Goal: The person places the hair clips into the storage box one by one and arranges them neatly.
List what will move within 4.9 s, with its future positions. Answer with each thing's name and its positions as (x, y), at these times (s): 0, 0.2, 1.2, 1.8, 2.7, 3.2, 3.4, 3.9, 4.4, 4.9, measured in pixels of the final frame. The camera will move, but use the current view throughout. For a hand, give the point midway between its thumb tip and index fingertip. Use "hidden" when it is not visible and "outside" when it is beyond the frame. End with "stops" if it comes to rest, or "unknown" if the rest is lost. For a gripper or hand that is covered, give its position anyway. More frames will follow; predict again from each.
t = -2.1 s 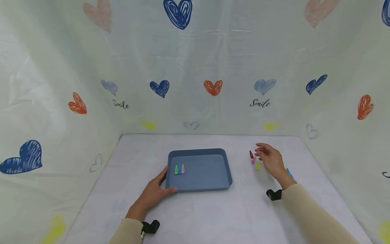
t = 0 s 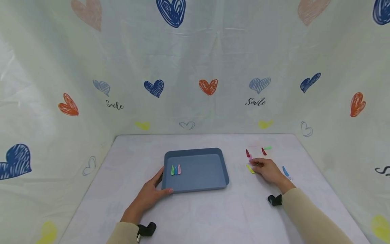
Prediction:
yellow hair clip: (250, 169) (249, 168) (255, 166) (247, 156) (221, 149) (208, 149) (203, 150) (193, 153) (185, 162) (182, 166)
right hand: (251, 167) (249, 168) (255, 163) (247, 154) (219, 146) (206, 147) (201, 148) (192, 151) (184, 160) (180, 164)

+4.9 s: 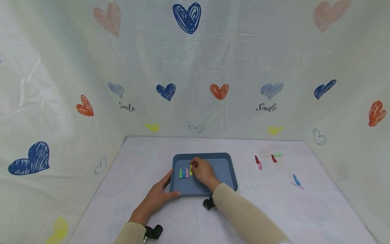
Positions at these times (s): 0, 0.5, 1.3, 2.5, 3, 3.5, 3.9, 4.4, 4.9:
right hand: (189, 167) (189, 170) (188, 172) (201, 157) (245, 151) (264, 156) (260, 163) (260, 165) (262, 162)

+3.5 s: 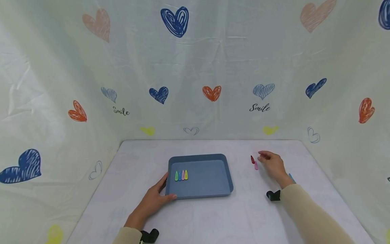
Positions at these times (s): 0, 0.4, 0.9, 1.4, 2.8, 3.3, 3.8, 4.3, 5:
bright pink hair clip: (256, 165) (256, 166) (256, 165) (256, 164) (224, 153) (204, 155) (195, 160) (192, 168) (189, 172)
right hand: (259, 156) (256, 163) (256, 165) (257, 162) (223, 150) (203, 152) (194, 157) (190, 165) (187, 169)

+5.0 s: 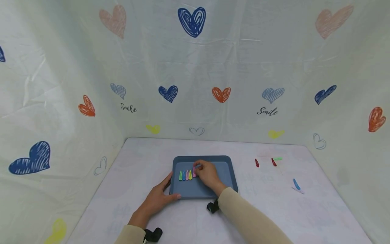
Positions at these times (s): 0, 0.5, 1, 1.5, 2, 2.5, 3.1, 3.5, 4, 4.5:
right hand: (192, 169) (191, 172) (191, 173) (191, 173) (191, 172) (193, 168) (219, 150) (246, 149) (261, 156) (256, 160)

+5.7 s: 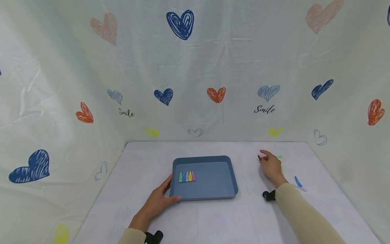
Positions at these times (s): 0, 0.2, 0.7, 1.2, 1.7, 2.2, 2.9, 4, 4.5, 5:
dark red hair clip: (260, 159) (262, 160) (261, 161) (261, 160) (258, 159) (251, 153) (236, 152) (207, 161) (199, 169) (197, 173)
right hand: (262, 157) (263, 158) (263, 159) (261, 160) (261, 155) (253, 151) (237, 149) (207, 159) (197, 167) (195, 171)

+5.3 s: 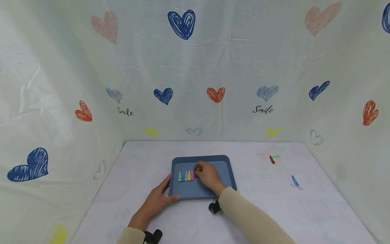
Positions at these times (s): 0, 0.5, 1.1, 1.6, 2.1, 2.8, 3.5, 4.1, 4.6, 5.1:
right hand: (193, 171) (193, 173) (193, 173) (192, 174) (192, 172) (191, 174) (192, 171) (198, 164) (231, 157) (277, 163)

